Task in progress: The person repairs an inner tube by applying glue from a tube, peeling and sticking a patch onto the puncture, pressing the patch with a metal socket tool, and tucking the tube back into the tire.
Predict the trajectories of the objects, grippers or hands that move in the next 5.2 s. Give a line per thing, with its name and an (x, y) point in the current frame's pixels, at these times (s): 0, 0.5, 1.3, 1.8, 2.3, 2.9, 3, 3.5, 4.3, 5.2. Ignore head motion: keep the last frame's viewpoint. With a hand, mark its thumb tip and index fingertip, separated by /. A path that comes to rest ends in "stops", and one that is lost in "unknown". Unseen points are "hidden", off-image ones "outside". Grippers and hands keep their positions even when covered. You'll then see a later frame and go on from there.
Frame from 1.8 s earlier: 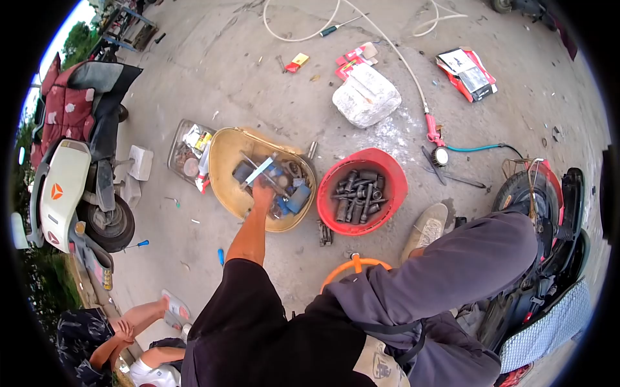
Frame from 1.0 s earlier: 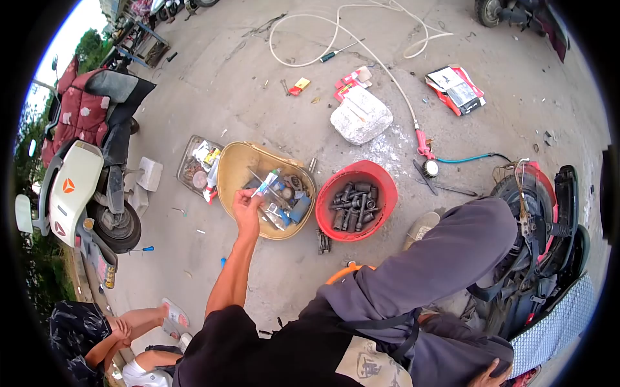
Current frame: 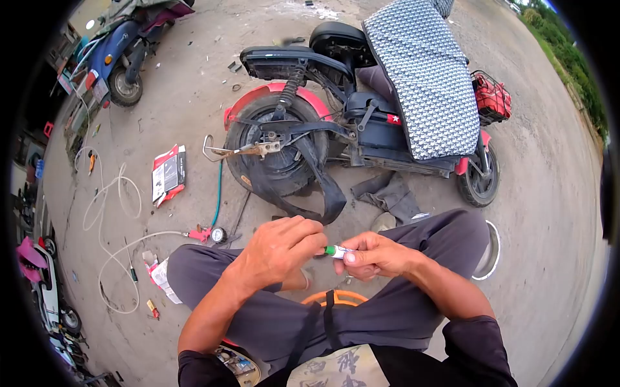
small white and blue glue tube: (344, 253) (340, 230) (347, 193) (362, 191) (356, 200) (343, 198) (340, 193) (341, 196) (349, 206) (342, 215)
small green cap: (329, 251) hidden hidden hidden (326, 212) (322, 217) (322, 216) hidden hidden hidden
left hand: (315, 257)/(322, 239) (325, 244)/(330, 223) (313, 179)/(317, 200) (329, 212)/(326, 224) (325, 201)/(324, 216) (321, 206)/(321, 221) (322, 206)/(322, 222) (323, 206)/(323, 221) (319, 200)/(321, 218) (326, 207)/(321, 215)
right hand: (345, 255)/(340, 273) (345, 226)/(340, 249) (341, 200)/(337, 189) (355, 198)/(350, 179) (353, 204)/(357, 195) (340, 199)/(342, 190) (339, 196)/(341, 188) (338, 196)/(340, 188) (350, 208)/(351, 200) (335, 218)/(341, 214)

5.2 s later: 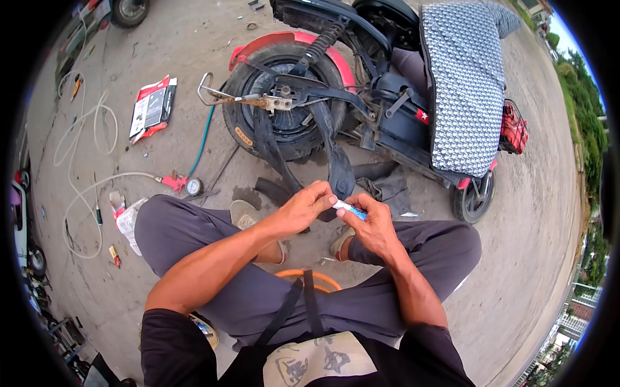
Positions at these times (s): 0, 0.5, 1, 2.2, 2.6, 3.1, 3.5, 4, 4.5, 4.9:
small white and blue glue tube: (351, 210) (354, 220) (339, 209) (340, 231) (341, 232) (340, 231) (341, 231) (341, 232) (339, 232) (321, 228)
small green cap: hidden (342, 207) (329, 204) (326, 212) (326, 213) (325, 212) (326, 213) (326, 213) (327, 212) (315, 211)
left hand: (337, 197)/(327, 202) (338, 214)/(337, 205) (337, 220)/(335, 207) (332, 230)/(332, 217) (333, 230)/(332, 218) (330, 230)/(331, 217) (331, 231)/(332, 218) (329, 231)/(330, 219) (330, 231)/(331, 218) (315, 226)/(314, 213)
right hand: (342, 211)/(349, 207) (350, 207)/(344, 221) (344, 209)/(340, 215) (343, 211)/(343, 187) (342, 212)/(342, 186) (343, 214)/(341, 189) (343, 214)/(342, 186) (341, 212)/(342, 184) (343, 211)/(344, 184) (373, 186)/(383, 166)

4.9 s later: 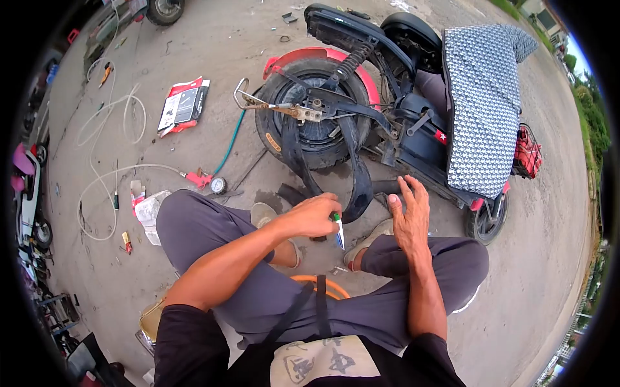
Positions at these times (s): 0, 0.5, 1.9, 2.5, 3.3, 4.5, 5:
small white and blue glue tube: (340, 233) (107, 261) (207, 320) hidden hidden hidden hidden
small green cap: (336, 217) (98, 277) hidden hidden hidden hidden hidden
silver foil sheet of patches: hidden hidden hidden hidden hidden (137, 284) (162, 151)
left hand: (335, 230)/(335, 218) (104, 272)/(103, 263) (216, 325)/(211, 328) (289, 260)/(291, 257) (223, 263)/(224, 257) (130, 302)/(121, 298) (124, 203)/(107, 177)
right hand: (392, 196)/(402, 179) (391, 188)/(402, 163) (517, 235)/(542, 227) (395, 302)/(406, 304) (379, 324)/(397, 319) (395, 264)/(410, 255) (392, 270)/(396, 268)

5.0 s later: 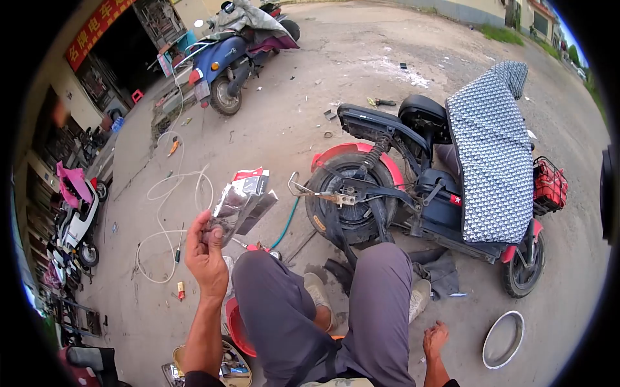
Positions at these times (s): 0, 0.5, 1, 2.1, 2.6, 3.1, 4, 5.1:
silver foil sheet of patches: (242, 208) (376, 205) (376, 209) (384, 236) (379, 230) (375, 225) (327, 190) (207, 359)
small foil-backed tire patch: hidden hidden hidden hidden (391, 218) (388, 220) (405, 198) (383, 235)
left hand: (215, 230)/(206, 215) (356, 203)/(356, 196) (364, 214)/(365, 200) (377, 225)/(372, 224) (377, 220)/(375, 216) (378, 224)/(373, 217) (303, 189)/(302, 184) (218, 267)/(204, 251)
right hand: (425, 331)/(430, 329) (429, 187)/(434, 171) (391, 195)/(390, 195) (382, 210)/(382, 220) (389, 201)/(388, 209) (389, 207)/(390, 208) (409, 192)/(408, 189) (376, 222)/(372, 220)

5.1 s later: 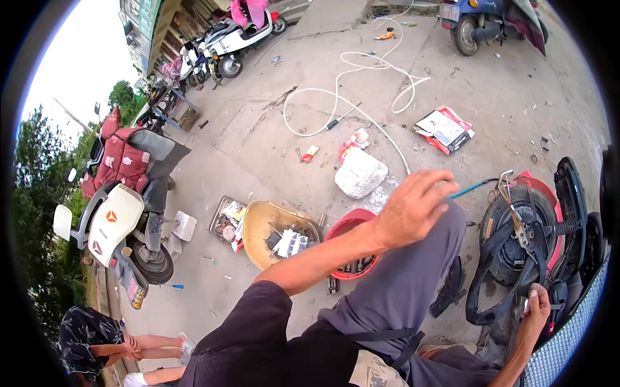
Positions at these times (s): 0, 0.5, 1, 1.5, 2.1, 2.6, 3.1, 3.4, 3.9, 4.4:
small foil-backed tire patch: (526, 306) (515, 321) (498, 340) hidden hidden hidden hidden hidden hidden hidden
left hand: (442, 209)/(453, 186) (516, 326)/(524, 310) (525, 290)/(508, 316) (511, 291)/(503, 313) (484, 319)/(478, 322) (491, 305)/(490, 303) (502, 304)/(503, 305) stops
right hand: (534, 293)/(532, 286) (495, 338)/(497, 334) (513, 318)/(510, 309) (472, 325)/(494, 301) (451, 336)/(453, 330) (460, 323)/(463, 313) (458, 325)/(466, 315) (461, 323)/(465, 312) stops

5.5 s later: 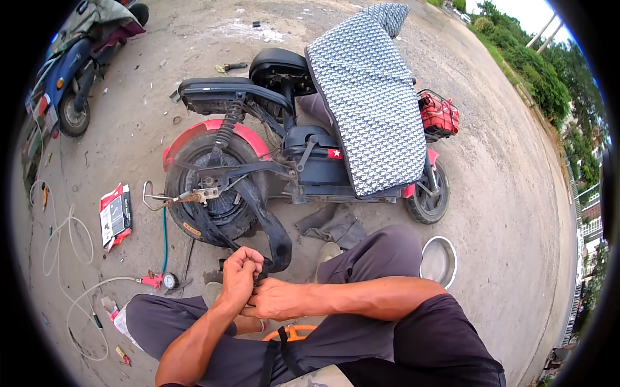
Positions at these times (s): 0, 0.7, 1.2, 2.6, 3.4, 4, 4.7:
small foil-backed tire patch: hidden hidden hidden (252, 307) (251, 305) (236, 254) (236, 249)
left hand: (252, 263)/(260, 261) (251, 253)/(258, 258) (250, 260)/(256, 261) (216, 247)/(221, 241) (213, 242)/(210, 242) (216, 236)/(229, 238) (231, 244)/(228, 248)
right hand: (261, 314)/(246, 310) (263, 315)/(248, 309) (268, 321)/(242, 309) (241, 302)/(219, 262) (239, 302)/(236, 296) (241, 256)/(233, 245) (240, 245)/(242, 242)

